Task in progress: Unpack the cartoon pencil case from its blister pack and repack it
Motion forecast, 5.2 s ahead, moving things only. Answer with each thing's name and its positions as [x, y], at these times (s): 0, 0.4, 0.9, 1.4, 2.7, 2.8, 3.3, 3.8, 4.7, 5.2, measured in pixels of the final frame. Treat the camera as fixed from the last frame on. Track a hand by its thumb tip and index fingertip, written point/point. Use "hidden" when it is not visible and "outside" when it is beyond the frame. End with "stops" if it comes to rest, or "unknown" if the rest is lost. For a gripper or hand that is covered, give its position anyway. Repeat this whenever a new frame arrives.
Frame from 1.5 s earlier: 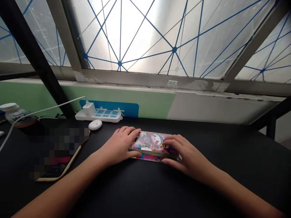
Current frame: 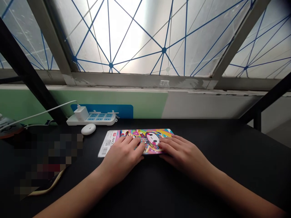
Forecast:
cartoon pencil case: hidden hidden hidden [129, 144] [132, 135] [131, 134] [138, 137] [137, 137] [137, 136] [134, 136]
colorful printed backing card: [141, 141] [141, 142] [158, 142] [171, 142] [179, 131] [189, 154] [148, 168] [146, 169] [144, 163] [139, 166]
clear plastic blister tray: hidden hidden [109, 134] [109, 134] [134, 144] [133, 143] [141, 147] [139, 148] [139, 147] [139, 127]
left hand: [141, 153]/[143, 146] [143, 158]/[138, 128] [143, 160]/[136, 130] [140, 153]/[136, 130] [125, 135]/[126, 128] [126, 135]/[126, 128] [131, 138]/[131, 129] [127, 136]/[130, 129] [127, 137]/[129, 134] [130, 139]/[130, 132]
right hand: [162, 152]/[157, 146] [157, 166]/[147, 143] [173, 161]/[165, 146] [159, 165]/[153, 145] [186, 139]/[167, 128] [171, 163]/[151, 152] [111, 195]/[106, 169] [113, 196]/[106, 169] [110, 189]/[106, 168] [138, 145]/[137, 147]

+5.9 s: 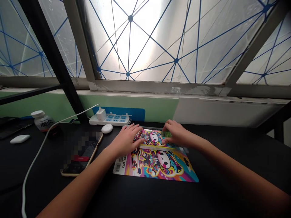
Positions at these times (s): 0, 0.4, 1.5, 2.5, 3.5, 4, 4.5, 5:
cartoon pencil case: [151, 138] [152, 139] [151, 169] [159, 163] [159, 167] [150, 166] [149, 164] [157, 169]
clear plastic blister tray: [152, 147] [154, 140] stops
left hand: [144, 139]/[144, 130] [143, 139]/[141, 128] [127, 182]/[132, 161] [127, 169]/[126, 152] [127, 170]/[127, 152] [128, 181]/[125, 143] [126, 168]/[130, 150] [127, 174]/[126, 146]
right hand: [162, 140]/[164, 133] [164, 135]/[166, 136] [184, 184]/[180, 176] [194, 173]/[179, 152] [178, 159]/[183, 161] [147, 162]/[155, 158] [147, 162]/[156, 155] outside/[180, 168]

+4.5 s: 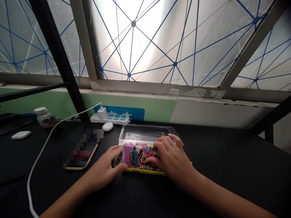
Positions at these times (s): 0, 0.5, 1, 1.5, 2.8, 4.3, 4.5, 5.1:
cartoon pencil case: [148, 159] [155, 163] [155, 163] [156, 160] [152, 134] [147, 135] [145, 140] [145, 144]
colorful printed backing card: [119, 157] [119, 157] [119, 157] [119, 157] [149, 159] [185, 149] [187, 151] [193, 155]
clear plastic blister tray: [148, 133] [148, 133] [148, 133] [148, 133] [148, 133] [149, 140] [148, 144] [148, 148]
left hand: [126, 161]/[130, 146] [127, 167]/[126, 143] [118, 152]/[125, 143] [129, 175]/[124, 140] [151, 134]/[146, 125] [144, 135]/[144, 127] [144, 139]/[144, 130] [143, 144]/[144, 133]
right hand: [146, 156]/[154, 151] [192, 208]/[177, 162] [188, 180]/[181, 150] [185, 180]/[181, 150] [162, 167]/[153, 154] [182, 136]/[188, 143] [182, 136]/[184, 141] [177, 140]/[178, 143]

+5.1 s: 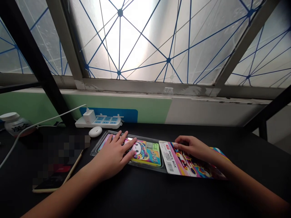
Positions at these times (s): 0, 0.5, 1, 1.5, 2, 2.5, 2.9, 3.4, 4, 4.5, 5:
cartoon pencil case: [137, 151] [137, 151] [143, 159] [141, 158] hidden hidden hidden hidden [148, 152] [149, 154] [152, 153]
colorful printed backing card: [192, 162] [200, 160] [189, 167] [193, 168] [153, 164] [151, 160] [152, 160] [153, 152] [150, 167] [150, 169] [150, 135]
clear plastic blister tray: [136, 163] [137, 164] [116, 157] [138, 174] hidden hidden hidden hidden [148, 150] [150, 151] [153, 151]
left hand: [135, 151]/[137, 138] [135, 152]/[136, 138] [153, 161]/[152, 145] [125, 134]/[132, 130] [116, 131]/[127, 126] [122, 140]/[120, 124] [125, 136]/[120, 126] [122, 130]/[127, 133] [141, 163]/[145, 146] [139, 164]/[142, 143] [139, 161]/[147, 143]
right hand: [173, 145]/[175, 147] [177, 142]/[179, 144] [167, 146]/[169, 149] [170, 154]/[170, 149] [127, 149]/[134, 146] [163, 162]/[158, 147] [163, 155]/[162, 142] [168, 150]/[173, 142] [162, 164]/[161, 164] [161, 171]/[156, 154] [164, 159]/[165, 140]

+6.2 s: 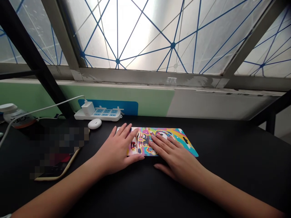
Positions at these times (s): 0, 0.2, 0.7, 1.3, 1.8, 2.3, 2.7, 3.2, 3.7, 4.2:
cartoon pencil case: hidden hidden [134, 147] [133, 138] [134, 138] [138, 137] [142, 138] [138, 138] [143, 138] [149, 151]
colorful printed backing card: [155, 142] [159, 142] [178, 143] [183, 140] [203, 134] [182, 183] [153, 163] [147, 168] stops
clear plastic blister tray: hidden hidden [119, 130] [133, 148] [135, 149] [140, 146] [144, 149] [139, 149] [142, 132] [142, 132]
left hand: [142, 156]/[140, 131] [140, 156]/[136, 130] [145, 159]/[143, 131] [129, 138]/[124, 132] [126, 135]/[118, 134] [128, 136]/[121, 134] [130, 137]/[128, 132] [130, 136]/[129, 130] [130, 136]/[127, 124] [124, 158]/[137, 151]
right hand: [156, 163]/[148, 143] [165, 168]/[156, 144] [155, 172]/[149, 141] [171, 151]/[159, 141] [192, 144]/[171, 135] [165, 206]/[141, 188] [121, 184]/[118, 162] [147, 142]/[149, 139] [152, 145]/[156, 131] [187, 164]/[176, 155]

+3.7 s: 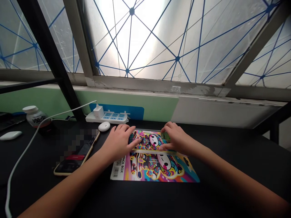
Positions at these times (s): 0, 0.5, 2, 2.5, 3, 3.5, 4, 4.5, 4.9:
cartoon pencil case: [150, 141] [159, 152] [163, 173] [155, 166] [153, 165] [160, 169] [160, 166] [153, 129] [148, 136]
left hand: [139, 139]/[136, 127] [137, 157]/[149, 152] [131, 181]/[130, 162] [130, 180]/[127, 149] [130, 178]/[127, 148] [126, 180]/[126, 152] [127, 180]/[124, 146] [134, 138]/[130, 121] [132, 140]/[129, 129]
right hand: [159, 148]/[162, 135] [193, 166]/[183, 157] [194, 168]/[193, 170] [165, 166]/[166, 158] [156, 153]/[159, 151] outside/[186, 172] [190, 181]/[185, 152] [174, 141]/[174, 124] [167, 149]/[164, 139]

